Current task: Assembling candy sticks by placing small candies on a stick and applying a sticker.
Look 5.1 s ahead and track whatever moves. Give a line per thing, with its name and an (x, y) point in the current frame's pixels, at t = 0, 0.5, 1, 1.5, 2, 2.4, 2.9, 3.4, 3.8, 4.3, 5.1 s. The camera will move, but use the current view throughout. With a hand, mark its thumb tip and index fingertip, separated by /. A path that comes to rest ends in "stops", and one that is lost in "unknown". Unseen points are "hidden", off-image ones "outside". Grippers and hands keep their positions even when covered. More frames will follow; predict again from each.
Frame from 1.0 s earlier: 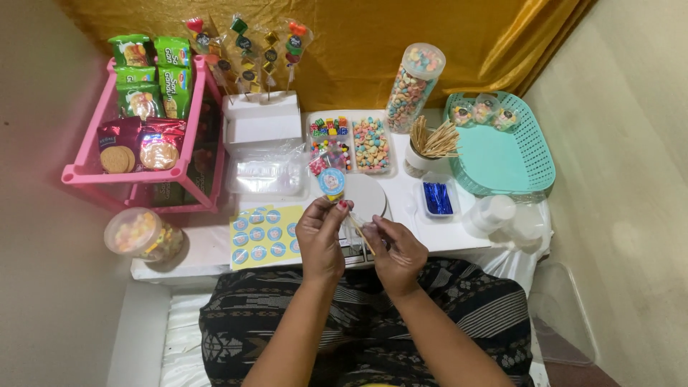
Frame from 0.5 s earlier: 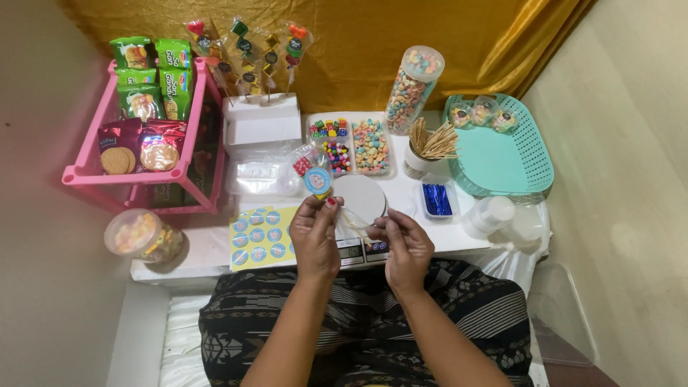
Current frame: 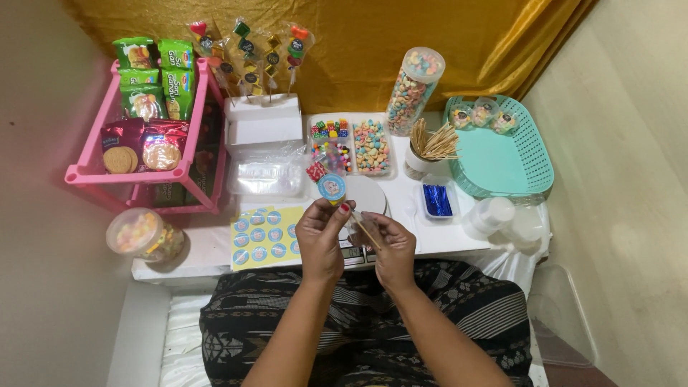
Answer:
wrapped candy stick with red dice and blue sticker: (332, 189) (344, 193) (362, 222) (372, 237) (363, 230) (368, 234) (365, 234) (360, 236) (359, 236) (360, 236) (369, 222)
left hand: (348, 206)/(343, 201) (353, 209)/(346, 208) (364, 239)/(361, 228) (370, 254)/(368, 241) (364, 248)/(363, 237) (369, 251)/(367, 238) (367, 241)/(360, 231) (362, 238)/(356, 227) (360, 238)/(353, 230) (360, 238)/(353, 229) (366, 250)/(367, 242)
right hand: (363, 223)/(363, 214) (377, 218)/(362, 203) (379, 200)/(376, 196) (361, 219)/(359, 200) (368, 240)/(376, 190) (365, 233)/(378, 189) (361, 235)/(374, 194) (359, 241)/(369, 203) (359, 240)/(372, 201) (359, 240)/(373, 201) (372, 222)/(384, 191)

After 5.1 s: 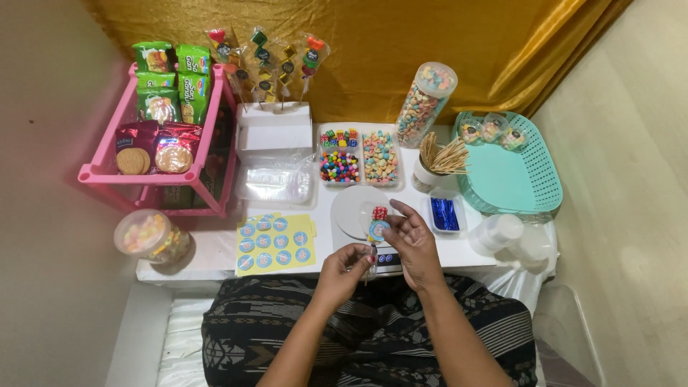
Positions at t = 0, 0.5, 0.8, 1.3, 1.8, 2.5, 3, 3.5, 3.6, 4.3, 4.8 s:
wrapped candy stick with red dice and blue sticker: (377, 232) (378, 233) (388, 224) (391, 211) (375, 201) (365, 191) (355, 185) (347, 175) (345, 173) (315, 96) (303, 94)
left hand: (373, 260)/(374, 251) (369, 256)/(372, 249) (373, 253)/(377, 249) (372, 249)/(377, 239) (359, 241)/(364, 236) (346, 226)/(350, 217) (336, 221)/(337, 213) (333, 217)/(333, 208) (334, 217)/(329, 204) (330, 211)/(327, 200) (331, 211)/(330, 201)
right hand: (380, 232)/(394, 202) (365, 252)/(370, 246) (375, 237)/(376, 232) (378, 229)/(376, 224) (367, 224)/(361, 221) (348, 213)/(346, 205) (342, 206)/(339, 203) (332, 193)/(330, 193) (332, 191)/(329, 190) (305, 111)/(305, 109) (300, 107)/(302, 110)

